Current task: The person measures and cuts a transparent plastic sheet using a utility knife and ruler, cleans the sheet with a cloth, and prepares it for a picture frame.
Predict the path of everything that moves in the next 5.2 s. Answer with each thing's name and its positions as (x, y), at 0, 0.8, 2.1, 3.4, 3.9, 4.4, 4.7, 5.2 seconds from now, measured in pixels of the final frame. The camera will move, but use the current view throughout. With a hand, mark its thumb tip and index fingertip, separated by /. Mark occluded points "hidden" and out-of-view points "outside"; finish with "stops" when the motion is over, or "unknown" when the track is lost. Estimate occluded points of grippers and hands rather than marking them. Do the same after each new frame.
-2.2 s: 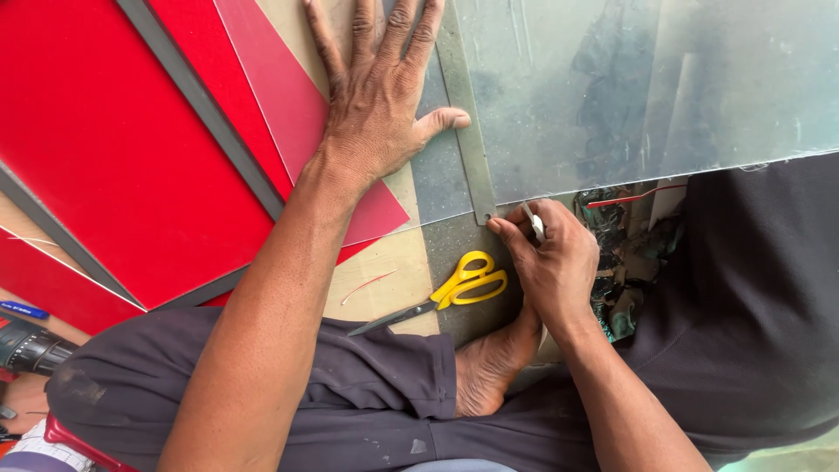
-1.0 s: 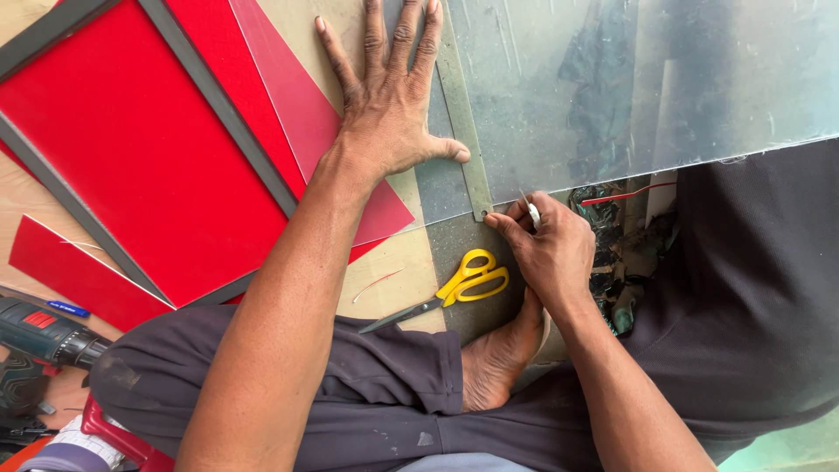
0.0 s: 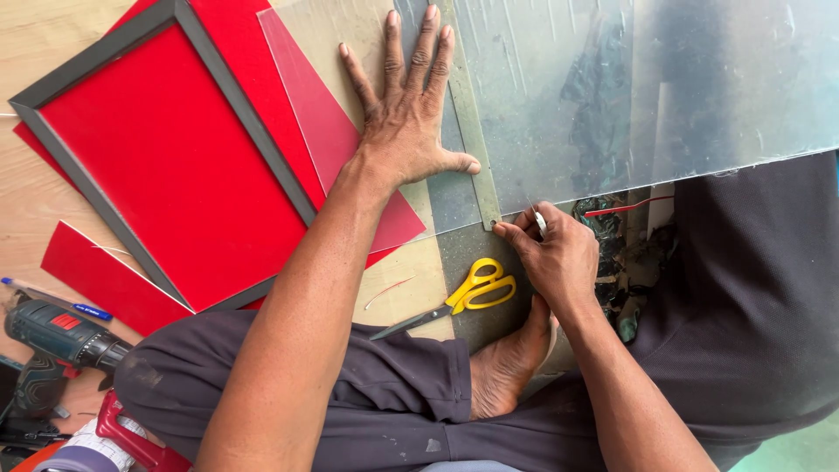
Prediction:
white utility knife: (540, 223) (538, 218) (548, 223) (535, 186) (550, 190) (551, 185) (539, 183) (530, 178)
right hand: (498, 229)/(521, 230) (496, 224)/(520, 226) (556, 208)/(529, 191) (542, 199)/(517, 194) (565, 194)/(541, 227) (563, 192)/(547, 234) (551, 194)/(521, 215) (531, 194)/(513, 182)

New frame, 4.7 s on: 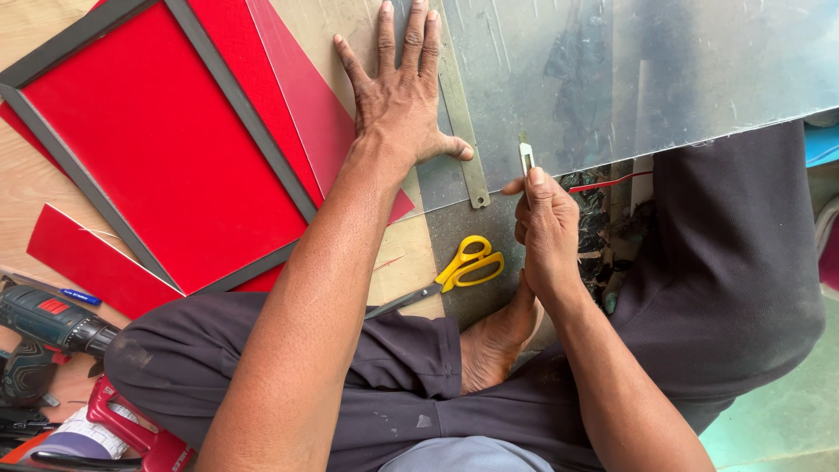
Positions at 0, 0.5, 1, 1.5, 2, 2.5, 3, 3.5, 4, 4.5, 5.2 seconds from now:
white utility knife: (528, 164) (519, 159) (505, 115) outside outside outside (447, 22) (480, 150) (496, 202) (516, 167) outside
left hand: (469, 164)/(431, 16) (467, 167)/(430, 15) (468, 168)/(427, 10) (465, 170)/(428, 7) (464, 169)/(434, 19) (464, 167)/(437, 14) (458, 166)/(432, 7) (471, 164)/(425, 78) (473, 147)/(432, 93) (471, 168)/(435, 7) (469, 169)/(429, 4)
right hand: (541, 174)/(511, 196) (520, 175)/(502, 163) (512, 131)/(500, 128) outside outside outside (460, 60)/(457, 14) (491, 190)/(492, 144) (511, 252)/(503, 199) (514, 195)/(520, 149) outside

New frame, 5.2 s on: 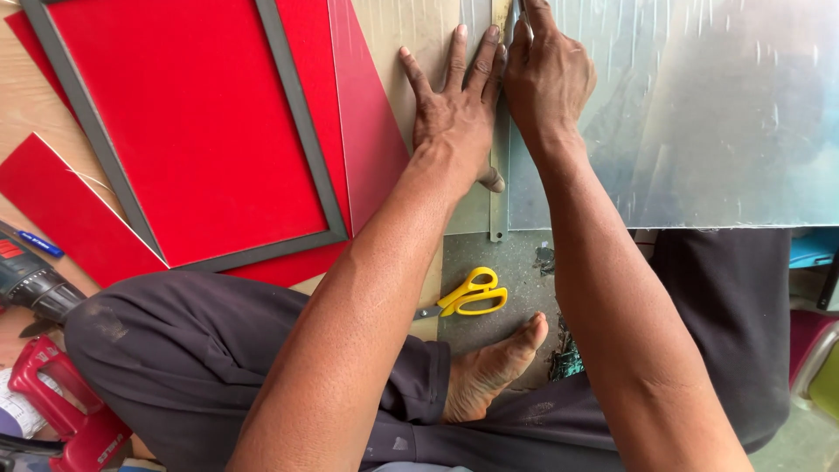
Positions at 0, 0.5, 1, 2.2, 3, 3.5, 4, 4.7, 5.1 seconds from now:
white utility knife: (519, 13) (518, 21) hidden (565, 214) (529, 10) (524, 124) (520, 229) (521, 234) (552, 159)

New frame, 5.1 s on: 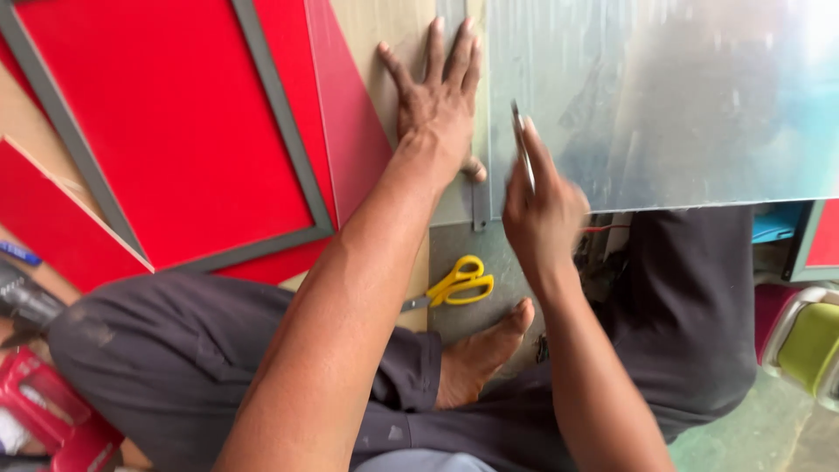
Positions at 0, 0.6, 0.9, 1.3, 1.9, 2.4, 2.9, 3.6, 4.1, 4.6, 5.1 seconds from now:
white utility knife: (524, 151) (494, 13) (496, 27) (496, 225) (529, 167) (494, 6) (495, 72) (498, 226) (500, 235) (507, 26) outside
left hand: (477, 193)/(477, 41) (472, 190)/(470, 52) (469, 188)/(473, 50) (478, 192)/(479, 50) (480, 194)/(482, 46) (479, 191)/(471, 61) (473, 192)/(479, 47) (480, 190)/(481, 39) (479, 186)/(481, 36) (481, 188)/(478, 37) (474, 185)/(471, 66)
right hand: (521, 160)/(529, 122) (493, 19)/outside (496, 31)/(491, 7) (503, 252)/(505, 219) (523, 177)/(533, 140) (496, 20)/outside (503, 104)/(502, 75) (503, 266)/(505, 228) (506, 270)/(508, 233) (507, 49)/(512, 14) (500, 16)/outside

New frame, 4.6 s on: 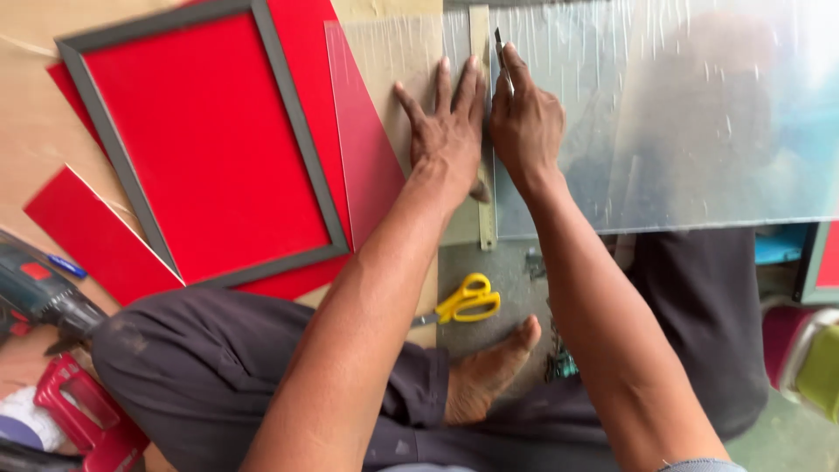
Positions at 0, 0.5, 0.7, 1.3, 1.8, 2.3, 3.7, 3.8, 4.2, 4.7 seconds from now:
white utility knife: (505, 66) (491, 31) (494, 116) (509, 254) (505, 47) (508, 55) (516, 64) (502, 48) (501, 49) (504, 244)
left hand: (485, 212)/(479, 76) (477, 209)/(473, 101) (476, 216)/(478, 83) (483, 211)/(482, 76) stops
right hand: (505, 85)/(509, 55) (498, 56)/(497, 29) (501, 134)/(499, 111) (514, 277)/(515, 243) (505, 59)/(509, 29) (505, 53)/(503, 42) (516, 81)/(520, 52) (507, 62)/(512, 29) (506, 69)/(502, 47) (511, 281)/(510, 245)

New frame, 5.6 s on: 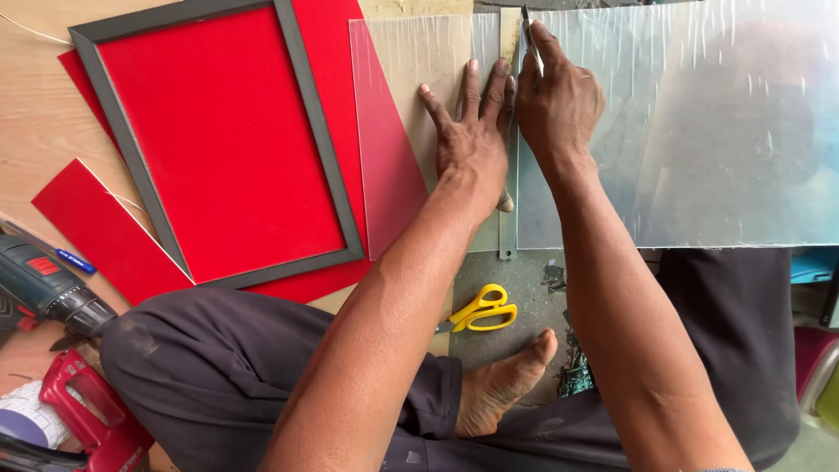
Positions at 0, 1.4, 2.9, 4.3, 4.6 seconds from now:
white utility knife: (531, 42) (523, 264) (527, 130) (528, 44) (526, 128)
left hand: (500, 219)/(493, 98) (501, 224)/(505, 79) stops
right hand: (533, 53)/(539, 24) (535, 285)/(530, 258) (531, 138)/(529, 114) (532, 64)/(535, 31) (532, 144)/(529, 123)

